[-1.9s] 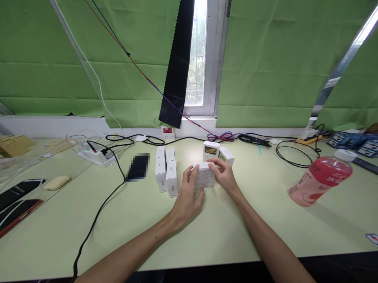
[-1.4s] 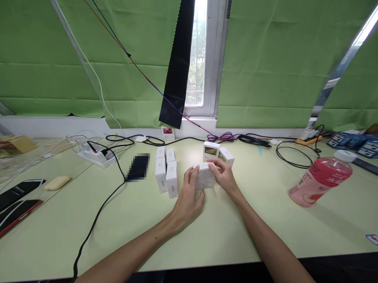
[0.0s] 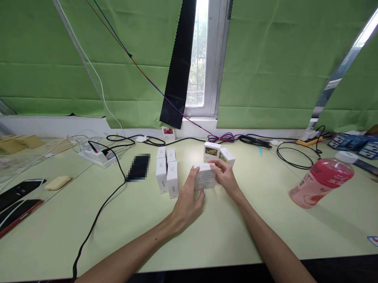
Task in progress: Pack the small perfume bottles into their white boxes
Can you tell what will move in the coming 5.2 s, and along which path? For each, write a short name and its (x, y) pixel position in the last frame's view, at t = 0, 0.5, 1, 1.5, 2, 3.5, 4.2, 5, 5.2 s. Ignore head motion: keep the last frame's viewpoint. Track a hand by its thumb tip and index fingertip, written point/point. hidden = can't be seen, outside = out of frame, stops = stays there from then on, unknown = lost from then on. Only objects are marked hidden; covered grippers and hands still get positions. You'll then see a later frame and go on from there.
small white perfume box: (205, 176) (205, 176) (204, 176) (204, 176) (204, 175) (204, 168) (202, 166) stops
small white perfume box: (172, 179) (172, 179) (172, 179) (172, 179) (172, 179) (172, 179) (173, 181) (184, 179) (188, 173)
left hand: (202, 189)/(199, 166) (202, 190)/(198, 166) (203, 192)/(198, 167) (202, 190)/(198, 168) (200, 189)/(199, 169) (200, 199)/(210, 194) (180, 192)/(185, 167) (182, 181)/(192, 176) (186, 175)/(195, 168)
right hand: (210, 164)/(207, 165) (212, 162)/(207, 164) (211, 163)/(207, 165) (212, 164)/(207, 166) (214, 163)/(208, 164) (199, 178)/(209, 158) (202, 175)/(207, 158) stops

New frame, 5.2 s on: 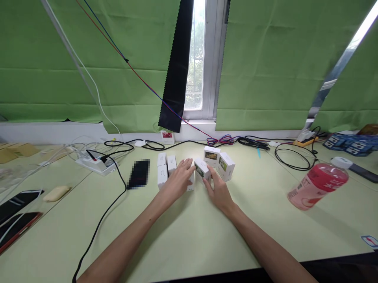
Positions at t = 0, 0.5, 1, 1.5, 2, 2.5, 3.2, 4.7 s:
small white perfume box: (203, 171) (200, 171) (195, 170) (197, 170) (198, 169) (198, 164) (195, 161) (204, 163)
small white perfume box: (190, 178) (190, 172) (187, 172) (190, 171) (192, 169) (191, 165) (188, 161) (198, 166)
small white perfume box: (162, 176) (162, 176) (164, 177) (171, 178) (172, 171) (173, 172) (171, 168) (184, 171)
small white perfume box: (171, 164) (171, 164) (171, 164) (177, 168) (178, 164) (180, 161) (179, 163) (191, 167)
small white perfume box: (162, 160) (162, 160) (162, 160) (162, 160) (162, 160) (163, 160) (161, 165) (175, 174)
left hand: (187, 180)/(197, 174) (185, 175)/(186, 155) (172, 180)/(156, 160) (179, 180)/(165, 167) (180, 174)/(174, 164) (183, 171)/(161, 150) (177, 168)/(154, 156) (191, 175)/(169, 164)
right hand: (205, 181)/(207, 164) (198, 186)/(205, 164) (187, 183)/(198, 161) (190, 182)/(200, 163) (192, 180)/(202, 160) (193, 175)/(201, 157) (189, 172)/(197, 153) (202, 167)/(210, 157)

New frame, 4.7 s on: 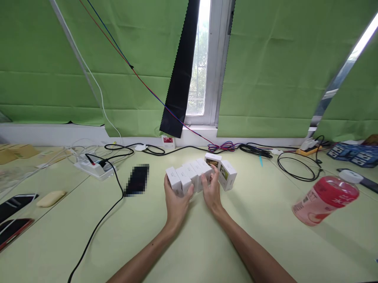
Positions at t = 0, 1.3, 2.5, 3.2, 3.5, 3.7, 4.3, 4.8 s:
small white perfume box: (205, 171) (206, 171) (206, 171) (205, 172) (206, 171) (205, 171) (208, 177) (210, 182)
small white perfume box: (198, 174) (200, 174) (200, 174) (200, 175) (200, 174) (199, 175) (201, 178) (201, 183)
small white perfume box: (213, 161) (213, 161) (215, 161) (215, 163) (215, 163) (215, 164) (222, 172) (226, 179)
small white perfume box: (227, 175) (228, 171) (212, 167) (211, 168) (211, 168) (211, 168) (215, 174) (218, 181)
right hand: (203, 174)/(211, 164) (225, 171)/(235, 165) (213, 170)/(220, 158) (226, 148)/(213, 154) (219, 148)/(208, 155) (219, 150)/(209, 157) (224, 161)/(218, 165) (227, 169)/(223, 170)

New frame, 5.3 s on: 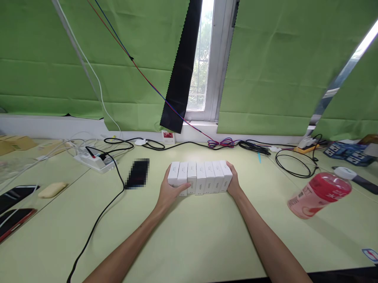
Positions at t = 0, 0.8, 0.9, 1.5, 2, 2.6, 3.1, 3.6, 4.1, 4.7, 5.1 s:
small white perfume box: (182, 177) (182, 176) (182, 176) (182, 175) (182, 175) (182, 175) (181, 176) (182, 176) (188, 172) stops
left hand: (189, 181)/(174, 163) (190, 180)/(169, 161) (192, 181)/(167, 162) (199, 183)/(175, 163) (200, 182)/(177, 164) (168, 169)/(168, 164) (172, 170)/(170, 172) (175, 170)/(173, 171) (174, 166)/(178, 167) (172, 168)/(179, 168) (174, 168)/(177, 173)
right hand: (225, 160)/(221, 167) (226, 161)/(221, 168) (227, 161)/(220, 167) (227, 161)/(219, 166) (227, 160)/(220, 166) (231, 161)/(224, 169) (238, 168)/(233, 177) unknown

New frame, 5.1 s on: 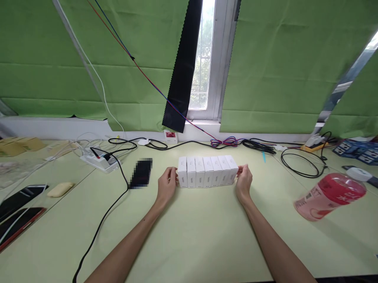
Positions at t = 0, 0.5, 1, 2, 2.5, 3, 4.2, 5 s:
small white perfume box: (217, 171) (217, 171) (217, 171) (217, 171) (217, 171) (217, 171) (217, 171) (214, 163)
small white perfume box: (209, 172) (209, 172) (209, 172) (209, 172) (209, 172) (209, 172) (208, 172) (207, 164)
small white perfume box: (191, 172) (191, 172) (191, 172) (191, 172) (191, 172) (191, 172) (192, 171) (191, 162)
small white perfume box: (200, 172) (200, 172) (200, 172) (200, 172) (200, 172) (200, 172) (200, 172) (199, 164)
small white perfume box: (182, 172) (182, 172) (182, 172) (182, 172) (182, 172) (182, 172) (183, 171) (184, 162)
small white perfume box: (232, 170) (232, 170) (232, 170) (232, 170) (232, 170) (232, 170) (231, 170) (228, 158)
small white perfume box: (225, 171) (225, 171) (225, 171) (225, 171) (225, 171) (225, 171) (225, 170) (222, 161)
left hand: (177, 168)/(179, 173) (177, 172)/(177, 180) (178, 176)/(179, 182) (178, 177)/(180, 181) (178, 179)/(180, 179) (178, 181)/(181, 181) (192, 183)/(181, 163) (194, 166)/(187, 144)
right hand: (247, 165)/(237, 170) (237, 171)/(238, 173) (236, 171)/(237, 174) (235, 171)/(236, 174) (234, 172)/(235, 174) (235, 174)/(233, 174) (236, 170)/(228, 169) (227, 163)/(228, 162)

